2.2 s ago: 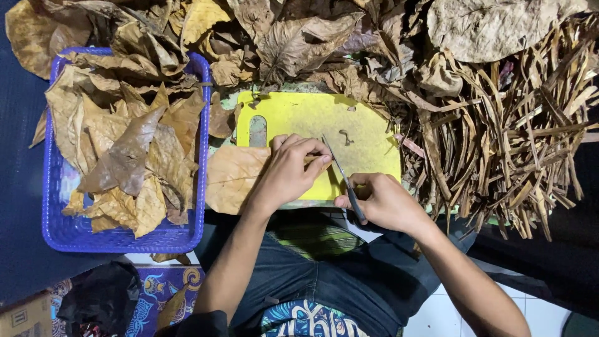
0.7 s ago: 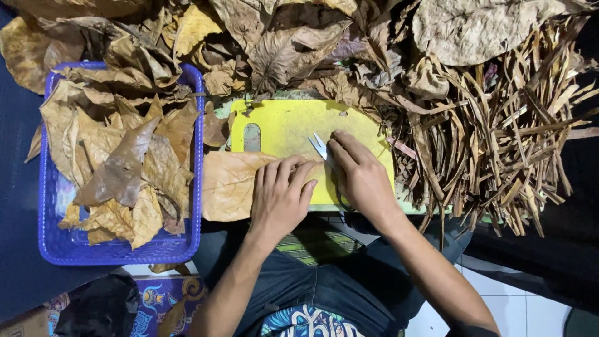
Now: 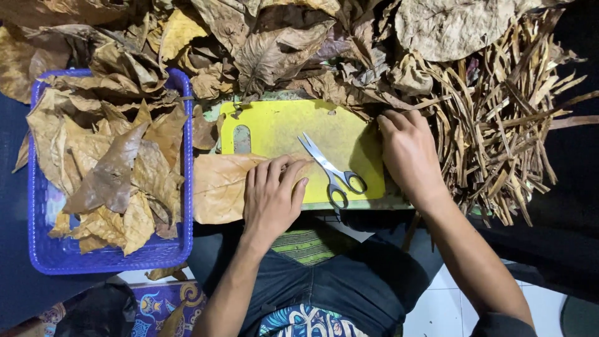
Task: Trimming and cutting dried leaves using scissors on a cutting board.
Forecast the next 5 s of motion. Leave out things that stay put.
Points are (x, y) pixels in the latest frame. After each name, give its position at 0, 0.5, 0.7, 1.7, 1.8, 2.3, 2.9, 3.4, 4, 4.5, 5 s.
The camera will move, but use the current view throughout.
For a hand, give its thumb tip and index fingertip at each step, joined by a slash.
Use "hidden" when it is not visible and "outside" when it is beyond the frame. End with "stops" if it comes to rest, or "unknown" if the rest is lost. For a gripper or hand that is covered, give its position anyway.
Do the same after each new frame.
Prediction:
black-handled scissors: (332, 172) (332, 172) (324, 178) (352, 209) (353, 210) (350, 205) (345, 192) (342, 188) (341, 189) (359, 193) (353, 192)
flat tan dried leaf: (231, 186) (227, 188) (225, 188) (230, 159) (229, 160) (232, 161) (228, 167) (227, 166) (227, 166) (261, 155) (262, 156)
left hand: (307, 178)/(304, 163) (305, 179)/(302, 164) (302, 181)/(302, 165) (301, 173)/(300, 168) (302, 172)/(300, 168) (301, 171)/(304, 165) (292, 164)/(299, 158) (293, 163)/(298, 153) (294, 165)/(298, 154) (308, 201)/(307, 177) (310, 204)/(311, 180)
right hand: (384, 127)/(377, 120) (344, 181)/(344, 176) (349, 196)/(353, 175) (390, 219)/(360, 194) (391, 219)/(363, 196) (370, 214)/(362, 206) (386, 204)/(356, 177) (370, 200)/(357, 182) (363, 206)/(357, 192) (395, 207)/(377, 200) (374, 212)/(364, 196)

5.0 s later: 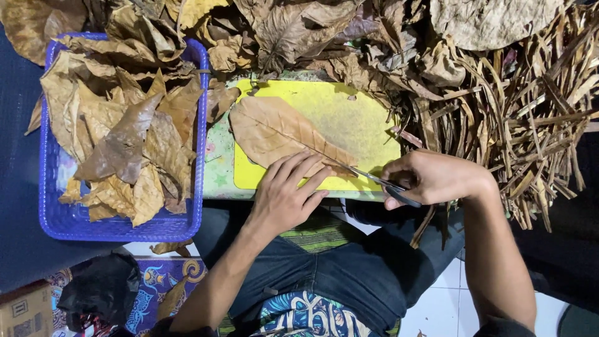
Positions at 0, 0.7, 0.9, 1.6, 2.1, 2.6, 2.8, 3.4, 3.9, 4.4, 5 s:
black-handled scissors: (381, 182) (376, 178) (374, 180) (369, 178) (368, 175) (374, 178) (372, 177) (374, 173) (379, 157) (376, 156) (373, 157)
flat tan dried leaf: (282, 137) (283, 136) (283, 136) (283, 136) (285, 137) (296, 138) stops
right hand: (392, 205)/(382, 187) (391, 201)/(382, 184) (382, 201)/(380, 184) (367, 206)/(381, 189) (367, 205)/(378, 188) (375, 211)/(379, 189) (372, 210)/(375, 185) (377, 206)/(380, 172) (388, 192)/(388, 159) (383, 189)/(388, 167) (379, 187)/(379, 161)

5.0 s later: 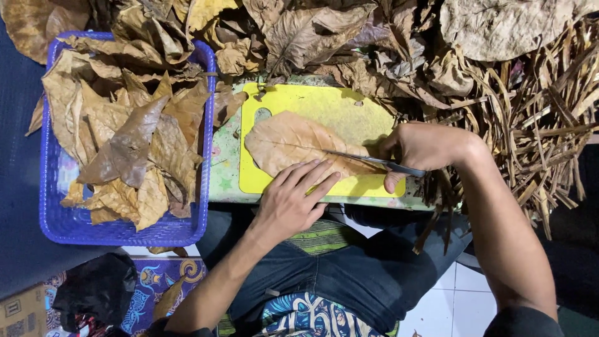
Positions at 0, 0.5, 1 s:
right hand: (383, 192)/(382, 166) (372, 198)/(372, 170) (377, 199)/(376, 167)

